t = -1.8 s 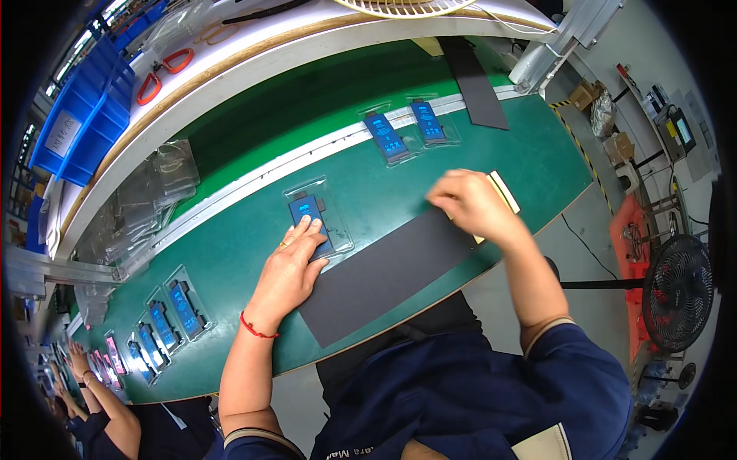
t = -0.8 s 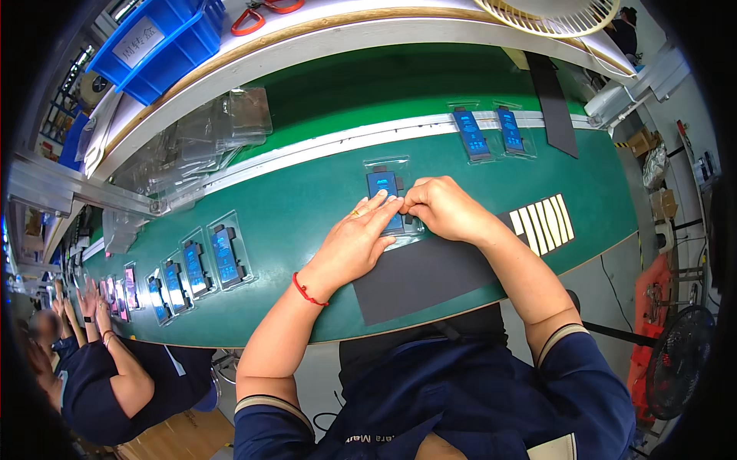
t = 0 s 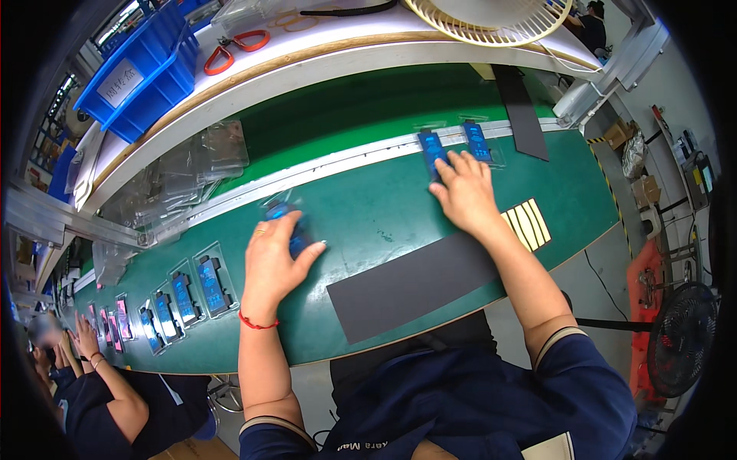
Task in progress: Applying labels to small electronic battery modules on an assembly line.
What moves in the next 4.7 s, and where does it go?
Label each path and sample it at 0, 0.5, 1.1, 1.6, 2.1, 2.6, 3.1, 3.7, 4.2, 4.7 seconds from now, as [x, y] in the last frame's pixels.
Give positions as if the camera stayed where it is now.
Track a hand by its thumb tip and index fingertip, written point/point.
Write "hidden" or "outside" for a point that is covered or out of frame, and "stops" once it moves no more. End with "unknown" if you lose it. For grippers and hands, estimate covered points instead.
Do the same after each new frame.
blue battery in clear tray: [286, 228] [268, 236] stops
blue battery in clear tray: [435, 155] [371, 217] [366, 220] [366, 220] [366, 220] [366, 220] [366, 220] [366, 220] [360, 221] [288, 226]
blue battery in clear tray: [477, 141] [477, 141] [477, 141] [477, 141] [477, 141] [477, 141] [477, 141] [477, 141] [477, 141] [437, 160]
left hand: [319, 247]/[302, 219] [366, 257]/[373, 229] [371, 260]/[382, 238] [373, 258]/[381, 238] [373, 260]/[382, 238] [366, 259]/[376, 238] [369, 260]/[376, 235] [372, 260]/[378, 221] [369, 259]/[373, 221] [316, 241]/[302, 235]
right hand: [432, 187]/[439, 161] [471, 233]/[469, 224] [493, 246]/[498, 236] [387, 191]/[380, 190] [386, 199]/[377, 185] [499, 256]/[498, 245] [475, 240]/[478, 232] [387, 233]/[386, 223] [422, 190]/[435, 174] [441, 192]/[440, 167]

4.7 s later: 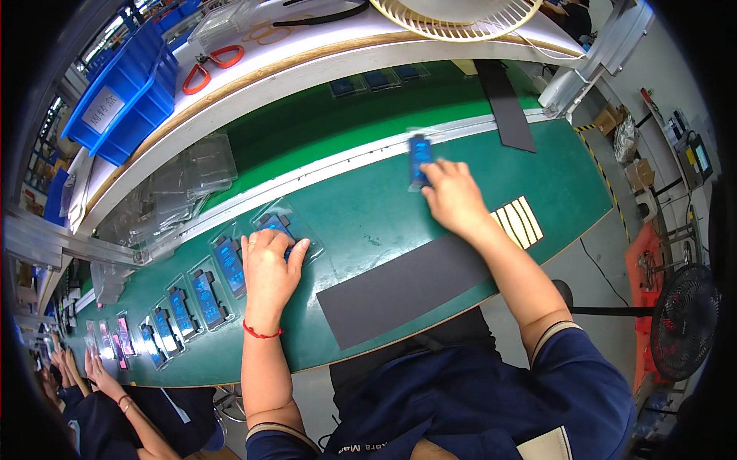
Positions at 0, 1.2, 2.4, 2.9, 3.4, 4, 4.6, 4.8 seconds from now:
blue battery in clear tray: [230, 264] [230, 264] [230, 264] [230, 264] [230, 264] [230, 264] [230, 264] [202, 290]
blue battery in clear tray: [278, 236] [281, 241] [281, 241] [281, 241] [281, 241] [281, 241] [272, 242] [232, 263]
blue battery in clear tray: [421, 160] [369, 219] [369, 219] [369, 219] [369, 219] [369, 219] [313, 223] [266, 245]
left hand: [306, 249]/[292, 244] [379, 258]/[382, 236] [376, 258]/[380, 235] [374, 260]/[380, 236] [379, 260]/[381, 235] [382, 261]/[384, 237] [335, 262]/[328, 235] [287, 281]/[279, 256]
right hand: [428, 192]/[426, 167] [451, 214]/[454, 209] [403, 184]/[407, 172] [495, 277]/[495, 263] [425, 219]/[420, 216] [396, 226]/[393, 223] [408, 215]/[414, 203] [404, 197]/[411, 190]

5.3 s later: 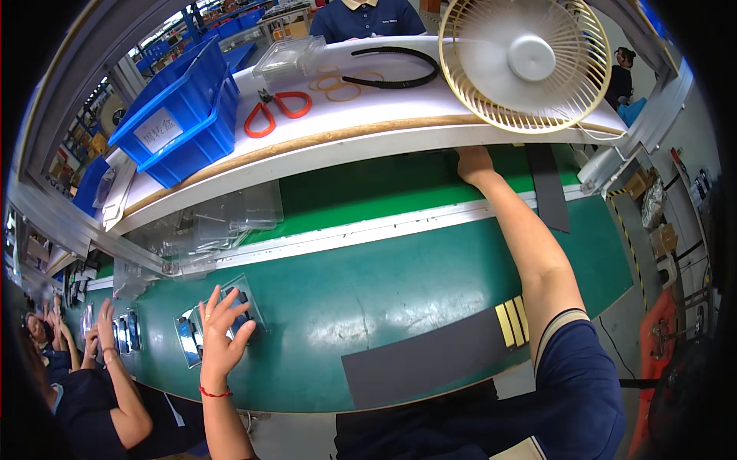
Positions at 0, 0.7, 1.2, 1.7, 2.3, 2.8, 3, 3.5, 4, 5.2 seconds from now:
blue battery in clear tray: hidden hidden [399, 253] [396, 283] [396, 291] stops
left hand: [258, 325]/[250, 308] [405, 162]/[406, 147] [412, 281]/[410, 279] [390, 317]/[404, 292] [395, 327]/[408, 306] [397, 329]/[409, 307] [397, 329]/[410, 306] [393, 327]/[405, 306] [398, 337]/[408, 310] [432, 382]/[449, 352]
right hand: [464, 159]/[452, 141] [462, 156]/[455, 144] [495, 248]/[489, 246] [514, 353]/[514, 341] [501, 314]/[506, 309] [409, 256]/[402, 252] [410, 260]/[407, 255] [447, 264]/[447, 250] [494, 341]/[493, 299] [501, 318]/[495, 318]

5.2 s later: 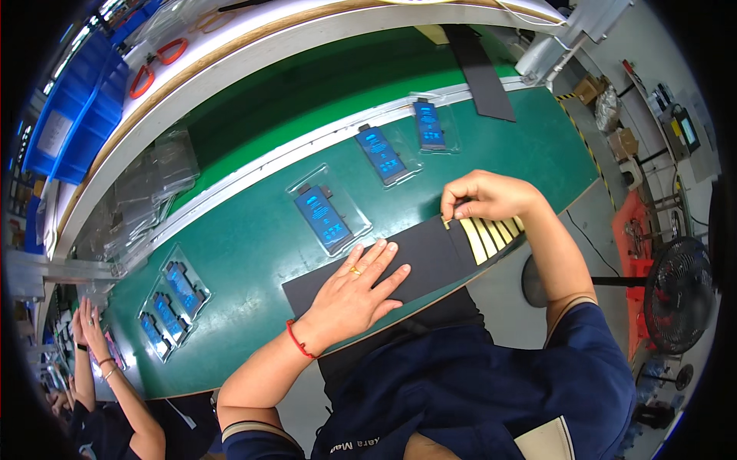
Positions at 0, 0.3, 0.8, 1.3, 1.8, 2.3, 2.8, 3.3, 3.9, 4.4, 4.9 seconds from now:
blue battery in clear tray: [322, 219] [322, 219] [322, 219] [322, 219] [322, 219] [253, 212] [254, 221] stops
blue battery in clear tray: [381, 154] [381, 154] [381, 154] [381, 154] [381, 154] [381, 154] [372, 168] [347, 208] stops
left hand: [398, 306]/[407, 268] [402, 303]/[410, 265] [323, 260]/[340, 231] [334, 254]/[346, 235] [337, 255]/[347, 235] [299, 220]/[290, 212] [378, 208]/[387, 183] [360, 252]/[368, 228] stops
right hand: [456, 220]/[449, 220] [457, 212]/[454, 207] [423, 183]/[418, 180] [359, 205]/[350, 202] [360, 215]/[350, 201] [455, 226]/[452, 221] [460, 218]/[462, 213] [367, 177]/[362, 174] [359, 176]/[352, 169] [438, 198]/[437, 190] [461, 238]/[460, 225]

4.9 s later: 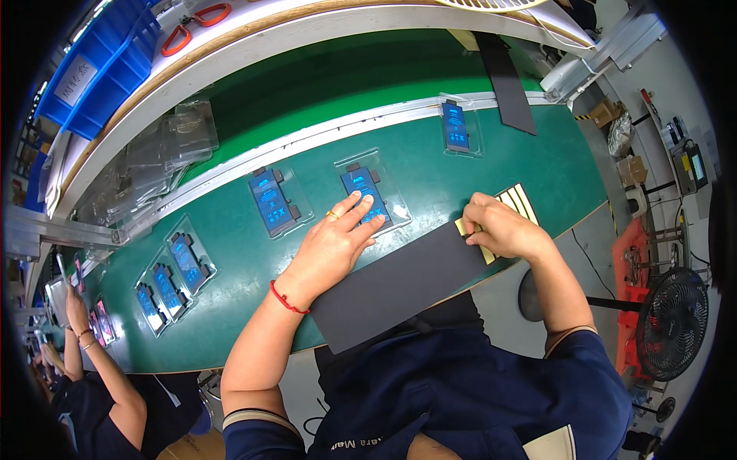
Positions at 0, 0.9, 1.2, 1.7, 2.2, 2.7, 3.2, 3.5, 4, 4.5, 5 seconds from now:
blue battery in clear tray: [365, 197] [365, 197] [348, 191] [275, 196] stops
blue battery in clear tray: [455, 125] [455, 125] [456, 125] [386, 174] [366, 195] stops
left hand: [370, 242]/[381, 219] [374, 242]/[383, 219] [356, 237]/[361, 213] [317, 217]/[310, 197] [372, 238]/[373, 207] stops
right hand: [472, 241]/[472, 228] [394, 206]/[393, 202] [425, 170]/[433, 145] [393, 208]/[394, 168] [474, 252]/[471, 237] [451, 209]/[457, 202] [378, 164]/[372, 161] [379, 170]/[377, 163] [472, 256]/[470, 241] [457, 224]/[457, 217] [389, 202]/[382, 196]

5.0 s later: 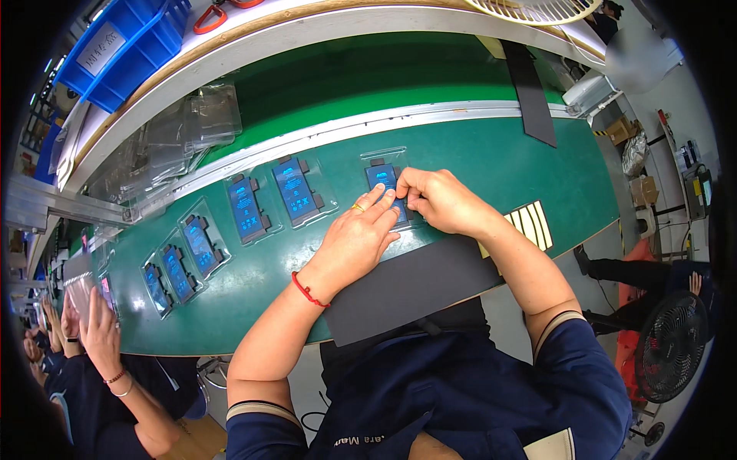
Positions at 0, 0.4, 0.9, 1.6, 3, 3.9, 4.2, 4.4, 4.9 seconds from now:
blue battery in clear tray: [245, 207] [245, 207] [245, 207] [243, 220] [158, 276] hidden hidden hidden hidden
blue battery in clear tray: [295, 190] [295, 190] [295, 190] [288, 196] [189, 262] hidden hidden hidden hidden
blue battery in clear tray: [386, 192] [386, 192] [386, 192] [344, 185] [230, 231] stops
black adhesive pad sheet with yellow backing: [435, 278] [435, 278] [435, 278] [435, 278] [446, 257] [428, 215] stops
left hand: [395, 236]/[395, 211] [392, 237]/[394, 211] [381, 227]/[381, 201] [341, 199]/[304, 172] [390, 313]/[385, 260] [382, 275]/[382, 224] stops
right hand: [412, 202]/[405, 195] [402, 208]/[402, 197] [390, 208]/[386, 189] [373, 214]/[360, 186] [431, 237]/[431, 192] [375, 167]/[389, 168] stops

